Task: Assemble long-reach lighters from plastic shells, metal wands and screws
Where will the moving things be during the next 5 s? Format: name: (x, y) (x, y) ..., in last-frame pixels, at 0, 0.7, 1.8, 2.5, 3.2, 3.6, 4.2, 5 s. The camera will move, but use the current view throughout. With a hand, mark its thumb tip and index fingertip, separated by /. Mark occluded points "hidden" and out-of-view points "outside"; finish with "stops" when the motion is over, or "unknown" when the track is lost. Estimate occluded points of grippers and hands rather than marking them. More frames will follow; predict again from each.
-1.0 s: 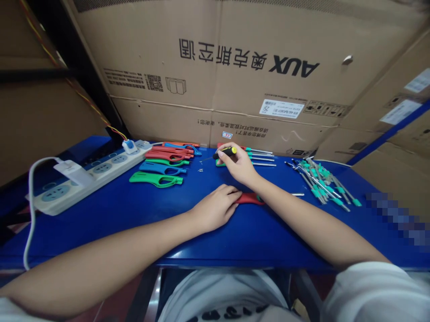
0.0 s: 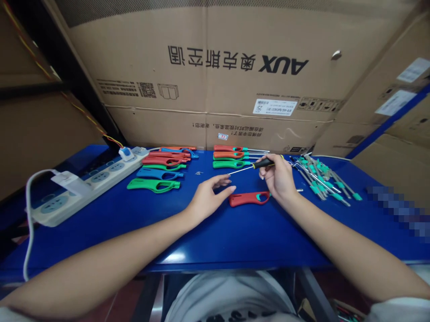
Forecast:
black and yellow screwdriver: (257, 165) (258, 169) (265, 166) (264, 171) (257, 170) (251, 171) (251, 172) (259, 176)
small screw: (228, 175) (230, 182) (236, 186) (244, 194) hidden hidden hidden hidden
left hand: (234, 188)/(232, 176) (233, 184)/(234, 184) (236, 189)/(238, 190) (242, 202)/(244, 201) (235, 205)/(239, 193) (238, 207)/(240, 197) (241, 210)/(240, 202) (243, 211)/(242, 204)
right hand: (267, 154)/(266, 159) (268, 156)/(267, 162) (268, 152)/(269, 158) (252, 177)/(260, 149) (249, 179)/(254, 149) (246, 184)/(248, 150) (247, 178)/(243, 153) (250, 173)/(250, 160)

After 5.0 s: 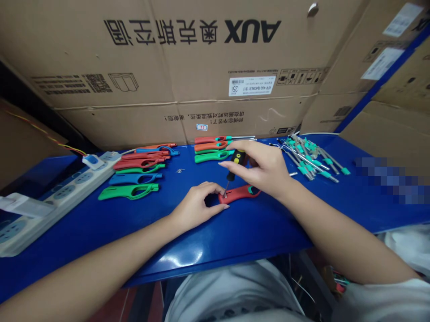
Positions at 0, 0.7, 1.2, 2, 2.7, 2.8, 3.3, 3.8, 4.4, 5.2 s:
right hand: (222, 166)/(223, 151) (220, 170)/(217, 149) (229, 161)/(217, 146) (230, 157)/(221, 148) (224, 173)/(222, 156) (231, 164)/(218, 153) (233, 155)/(216, 143) (225, 165)/(225, 154) (232, 155)/(215, 143) (226, 166)/(216, 156)

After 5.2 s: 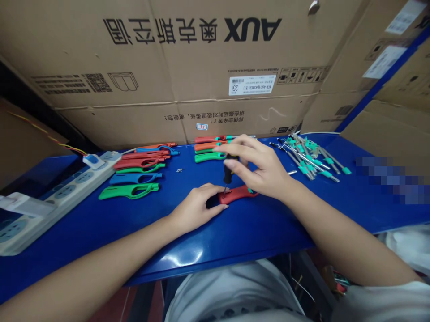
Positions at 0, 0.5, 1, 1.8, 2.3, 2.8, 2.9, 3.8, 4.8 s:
black and yellow screwdriver: (228, 170) (229, 167) (227, 167) (231, 168) (229, 170) (276, 124) (282, 128) (276, 150) (275, 151)
red long-reach lighter: (241, 193) (240, 193) (239, 193) (240, 191) (239, 191) (233, 190) (232, 188) (217, 150) (216, 152)
left hand: (227, 206)/(231, 192) (226, 205)/(231, 192) (226, 206)/(231, 191) (226, 205)/(230, 192) (226, 205)/(230, 193) (210, 200)/(218, 190) (212, 195)/(216, 188) (204, 156)/(206, 153) (160, 156)/(151, 157)
right hand: (226, 166)/(216, 156) (231, 156)/(215, 148) (233, 155)/(213, 149) (223, 170)/(221, 158) (221, 172)/(215, 156) (267, 125)/(268, 118) (277, 127)/(275, 125) (275, 157)/(273, 150) (277, 158)/(271, 151)

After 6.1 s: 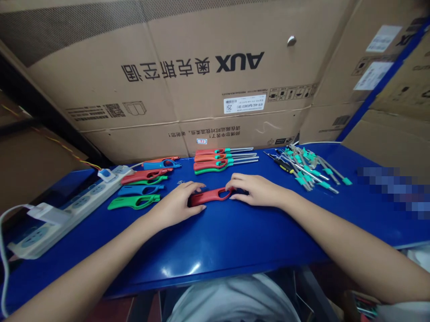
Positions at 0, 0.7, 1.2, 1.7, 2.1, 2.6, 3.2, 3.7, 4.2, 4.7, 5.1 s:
red plastic shell half: (213, 196) (217, 197) (217, 199) (226, 209) (228, 214) (231, 210) (221, 204) (214, 201) stops
metal wand with teal collar: hidden hidden hidden hidden hidden (301, 156) (284, 149) (239, 176) (240, 180) (239, 185) (237, 193)
left hand: (206, 206)/(209, 189) (210, 203)/(212, 195) (212, 203)/(214, 193) (212, 201)/(213, 186) (218, 213)/(219, 199) (216, 213)/(221, 204) (210, 209)/(210, 203) (201, 208)/(199, 203) (202, 208)/(203, 199) (209, 202)/(210, 181) (208, 197)/(212, 193)
right hand: (232, 198)/(228, 193) (235, 200)/(236, 198) (233, 203)/(236, 200) (233, 197)/(237, 200) (255, 166)/(251, 165) (299, 172)/(302, 169) (282, 152)/(283, 152) (240, 180)/(237, 178) (242, 183)/(241, 181) (236, 189)/(234, 186) (236, 194)/(231, 198)

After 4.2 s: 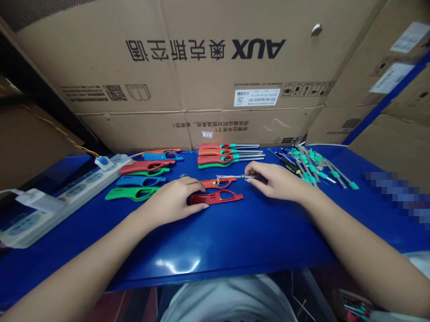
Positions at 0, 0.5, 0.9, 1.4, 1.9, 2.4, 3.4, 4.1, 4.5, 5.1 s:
metal wand with teal collar: (247, 177) (245, 182) (244, 191) (246, 195) (245, 198) (245, 197) (244, 197) (243, 196) (243, 194) (254, 192)
left hand: (206, 204)/(207, 195) (214, 199)/(216, 177) (214, 193)/(218, 189) (213, 195)/(219, 193) (213, 197)/(217, 196) (213, 196)/(216, 195) (214, 195)/(218, 196) (212, 206)/(215, 194) (216, 208)/(223, 195) (220, 210)/(229, 199)
right hand: (249, 181)/(247, 178) (243, 186)/(240, 183) (243, 192)/(237, 195) (246, 198)/(245, 198) (244, 199)/(244, 201) (245, 198)/(246, 199) (245, 196)/(249, 203) (246, 195)/(248, 199) (238, 195)/(236, 194) (231, 197)/(233, 201)

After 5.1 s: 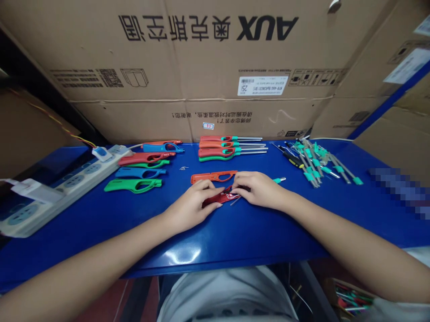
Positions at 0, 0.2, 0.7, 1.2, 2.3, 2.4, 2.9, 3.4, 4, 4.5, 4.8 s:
red plastic shell half: (220, 198) (226, 196) (222, 195) (222, 195) (220, 192) (219, 192) (221, 190) (226, 190) (226, 190) (225, 191) (223, 193)
metal wand with teal collar: (255, 186) (252, 186) (247, 190) (247, 189) (246, 190) (245, 190) (248, 191) (255, 188) (256, 189) stops
small teal plastic trigger: hidden hidden hidden hidden hidden hidden hidden hidden hidden (311, 138) (259, 163)
left hand: (221, 203)/(230, 192) (220, 204)/(229, 195) (217, 202)/(225, 195) (217, 202)/(226, 201) (214, 200)/(223, 201) (213, 200)/(224, 200) (213, 198)/(224, 200) (215, 197)/(226, 195) (214, 197)/(225, 191) (212, 196)/(222, 190) (210, 196)/(222, 189)
right hand: (233, 191)/(234, 194) (236, 188)/(236, 191) (238, 200)/(234, 195) (235, 192)/(236, 194) (236, 194)/(232, 196) (236, 194)/(231, 196) (237, 199)/(229, 197) (297, 146)/(290, 143) (301, 149)/(303, 150) (306, 137)/(304, 139) (264, 160)/(265, 162)

